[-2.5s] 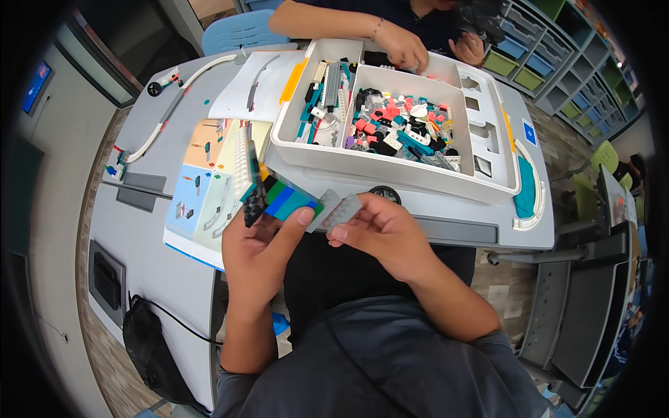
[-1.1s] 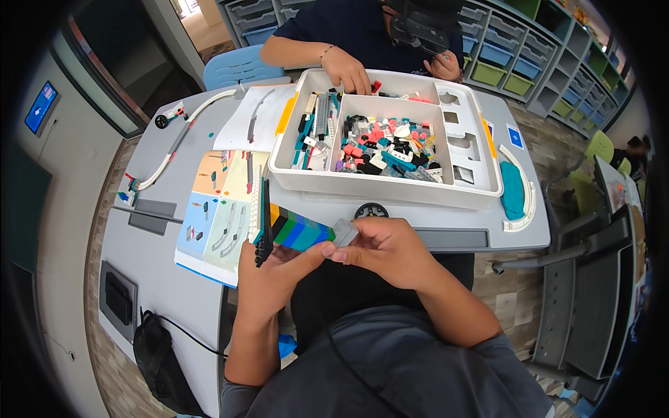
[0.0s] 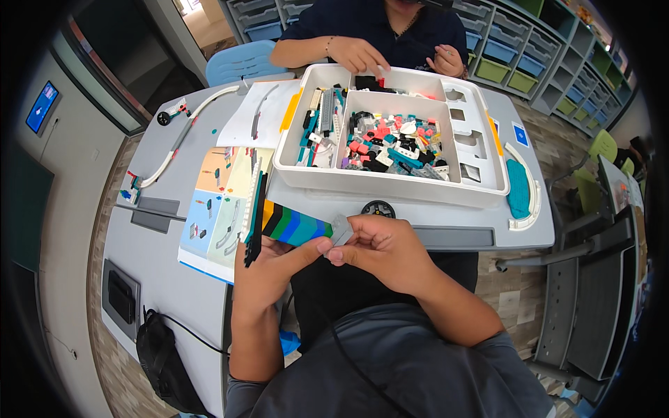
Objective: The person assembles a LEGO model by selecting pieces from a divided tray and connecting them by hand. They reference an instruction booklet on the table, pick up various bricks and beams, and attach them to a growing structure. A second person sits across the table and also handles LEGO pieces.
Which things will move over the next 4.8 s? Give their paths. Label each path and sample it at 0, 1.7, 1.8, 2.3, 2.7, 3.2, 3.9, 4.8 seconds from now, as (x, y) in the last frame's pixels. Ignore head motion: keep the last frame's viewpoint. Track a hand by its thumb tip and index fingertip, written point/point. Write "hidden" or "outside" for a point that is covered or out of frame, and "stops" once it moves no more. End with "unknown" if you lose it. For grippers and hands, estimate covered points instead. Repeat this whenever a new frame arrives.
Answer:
striped brick stack with yellow top: (295, 227) (282, 233) (283, 231) (288, 217) (292, 218) (299, 209) (299, 214) (301, 218)
long white, teal and black LEGO beam: (254, 217) (279, 216) (280, 214) (280, 199) (286, 198) (311, 168) (313, 153) (343, 162)
left hand: (324, 245)/(310, 213) (301, 242)/(286, 242) (301, 239)/(286, 242) (300, 224)/(281, 209) (300, 219)/(286, 207) (307, 217)/(298, 202) (310, 217)/(299, 203) (315, 219)/(297, 205)
right hand: (333, 255)/(327, 240) (322, 228)/(320, 195) (315, 226)/(314, 194) (298, 224)/(300, 201) (296, 217)/(301, 198) (328, 190)/(329, 173) (329, 182)/(330, 166) (324, 174)/(338, 157)

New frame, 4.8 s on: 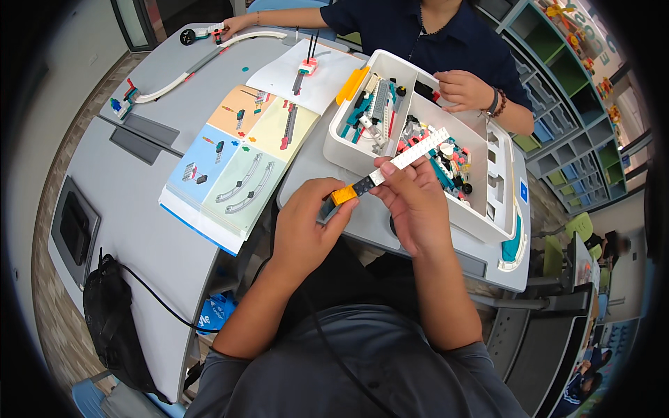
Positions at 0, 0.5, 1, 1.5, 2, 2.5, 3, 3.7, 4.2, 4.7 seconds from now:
striped brick stack with yellow top: (339, 199) (336, 200) (334, 201) (331, 202) (325, 197) (327, 197) (325, 206) (293, 216) (297, 207) (310, 216)
long white, teal and black LEGO beam: (406, 159) (406, 176) (400, 187) (395, 185) (389, 190) (390, 186) (391, 197) (325, 157) (309, 146) (302, 150)
left hand: (352, 205)/(341, 184) (347, 205)/(352, 185) (338, 205)/(347, 190) (333, 206)/(340, 182) (322, 214)/(314, 175) (325, 216)/(317, 174) (327, 216)/(333, 190) (303, 223)/(282, 212) (308, 218)/(290, 218) (324, 225)/(309, 230)
right hand: (388, 164)/(397, 152) (379, 174)/(391, 164) (376, 184)/(382, 177) (375, 186)/(373, 175) (356, 205)/(358, 178) (359, 205)/(354, 178) (351, 216)/(343, 194) (468, 266)/(459, 241) (467, 204)/(467, 193) (469, 200)/(470, 188)

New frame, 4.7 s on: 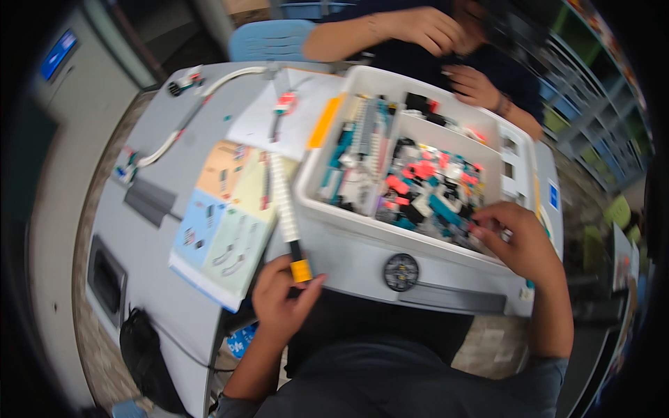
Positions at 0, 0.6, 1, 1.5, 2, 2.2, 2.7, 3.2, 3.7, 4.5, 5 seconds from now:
striped brick stack with yellow top: (300, 273) (324, 268) (331, 267) (339, 273) (388, 310) (396, 311) (397, 319) (406, 298) (419, 302) (549, 313) (566, 297)
long white, teal and black LEGO beam: (284, 206) (281, 213) (292, 209) (301, 203) (332, 247) (343, 250) (343, 239) (358, 214) (367, 219) (533, 250) (551, 236)
small gray LEGO plate: hidden hidden hidden (306, 281) hidden hidden hidden (371, 325) hidden hidden hidden
left hand: (316, 279)/(299, 287) (342, 279)/(314, 283) (337, 282)/(316, 283) (316, 291)/(303, 293) (350, 315)/(359, 306) (360, 315)/(367, 309) (316, 289)/(330, 296) (314, 286)/(334, 289) (349, 290)/(356, 275) (300, 250)/(296, 253) (312, 252)/(308, 256)
right hand: (479, 236)/(480, 220) (427, 313)/(430, 283) (306, 279)/(315, 244) (331, 257)/(322, 253) (366, 311)/(357, 309) (365, 322)/(364, 317) (370, 320)/(376, 324) (391, 288)/(390, 301) (390, 310)/(392, 310) (534, 321)/(529, 320) (550, 303)/(544, 306)

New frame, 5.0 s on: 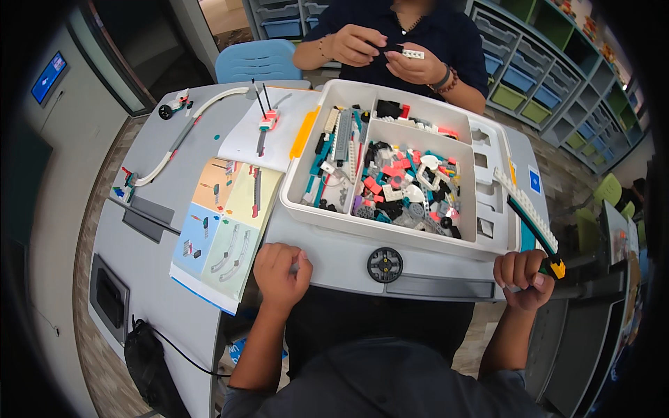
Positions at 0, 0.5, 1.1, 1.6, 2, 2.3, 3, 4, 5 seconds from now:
striped brick stack with yellow top: (552, 271) (542, 253) (398, 133) (303, 107) (284, 103) (293, 91) (424, 298) (307, 263) (352, 263)
long white, teal and black LEGO beam: (528, 214) (510, 198) (332, 112) (272, 127) (265, 128) (267, 114) (348, 257) (262, 218) (293, 216)
small gray LEGO plate: hidden hidden hidden (336, 132) (326, 118) hidden hidden hidden (323, 266)
left hand: (301, 254)/(298, 257) (305, 261)/(301, 263) (367, 314)/(361, 306) (372, 312)/(367, 303) (369, 310)/(363, 302) (366, 307)/(361, 301) (357, 321)/(358, 311) (366, 341)/(366, 333) (369, 347)/(363, 338)
right hand: (535, 278)/(531, 283) (522, 256)/(521, 264) (378, 144)/(394, 156) (291, 121)/(310, 127) (279, 122)/(296, 120) (294, 118)/(313, 121) (387, 302)/(381, 294) (289, 267)/(301, 246) (331, 280)/(341, 256)

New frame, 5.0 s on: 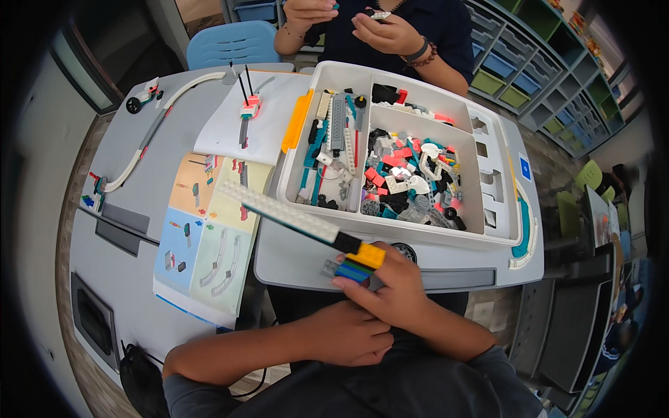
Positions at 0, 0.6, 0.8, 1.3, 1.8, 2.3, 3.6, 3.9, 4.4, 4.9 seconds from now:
striped brick stack with yellow top: (361, 264) (344, 270) (344, 282) (342, 291) (362, 317) (360, 335) (343, 328) (346, 322) (347, 290) (342, 286)
long white, teal and black LEGO beam: (290, 216) (281, 216) (277, 225) (261, 233) (305, 246) (332, 280) (286, 273) (292, 265) (296, 216) (312, 201)
small gray LEGO plate: (329, 270) (341, 263) (345, 260) (358, 252) (383, 281) (387, 301) (365, 302) (365, 293) hidden hidden
gray LEGO beam with holes: (447, 219) (447, 219) (447, 219) (447, 219) (447, 219) (447, 219) (447, 219) (446, 220) (442, 224) (401, 262)
left hand: (382, 348)/(376, 340) (346, 292)/(353, 233) (357, 307)/(359, 241) (336, 339)/(362, 266) (340, 367)/(390, 296) (335, 371)/(403, 319) (333, 367)/(378, 330) (340, 362)/(374, 321) (311, 275)/(372, 284) (308, 272)/(365, 257)
right hand: (339, 284)/(347, 257) (351, 281)/(351, 240) (356, 288)/(356, 250) (465, 254)/(469, 218) (419, 192)/(414, 169) (395, 163)/(397, 152) (427, 193)/(441, 193) (431, 199)/(439, 196) (458, 201)/(447, 190) (413, 265)/(412, 237)

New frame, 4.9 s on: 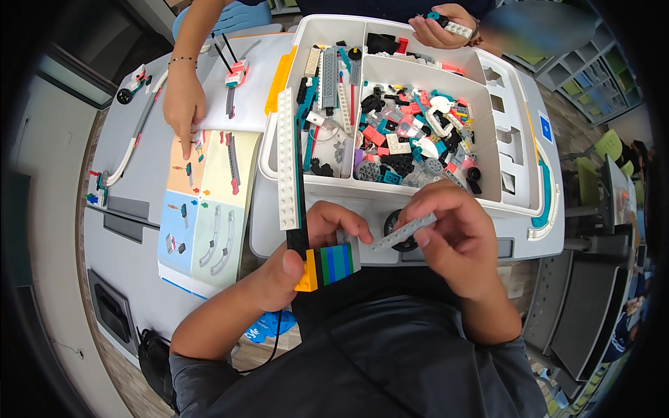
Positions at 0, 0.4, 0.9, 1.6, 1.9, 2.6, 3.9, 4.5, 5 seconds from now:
striped brick stack with yellow top: (329, 265) hidden hidden (314, 263) (299, 253) (314, 252) (329, 241) (332, 244) (335, 245)
long white, teal and black LEGO beam: (290, 170) (371, 190) (343, 176) (311, 172) (268, 144) (238, 155) (258, 155) (274, 152) (261, 223)
gray LEGO beam with holes: (403, 232) (417, 237) (389, 254) (375, 255) (365, 268) (336, 249) (355, 252) hidden hidden
left hand: (281, 256)/(361, 228) (371, 307)/(376, 232) (345, 304)/(344, 218) (307, 294)/(335, 247) (253, 235)/(325, 242) (286, 219)/(313, 214) (310, 215)/(318, 209) (297, 215)/(314, 218) (346, 271)/(346, 219)
right hand: (415, 238)/(412, 206) (419, 253)/(430, 239) (379, 253)/(370, 236) (385, 263)/(380, 249) (381, 285)/(370, 270) (349, 280)/(328, 266) (347, 269)/(339, 249) (332, 293)/(328, 253) (375, 279)/(370, 243)

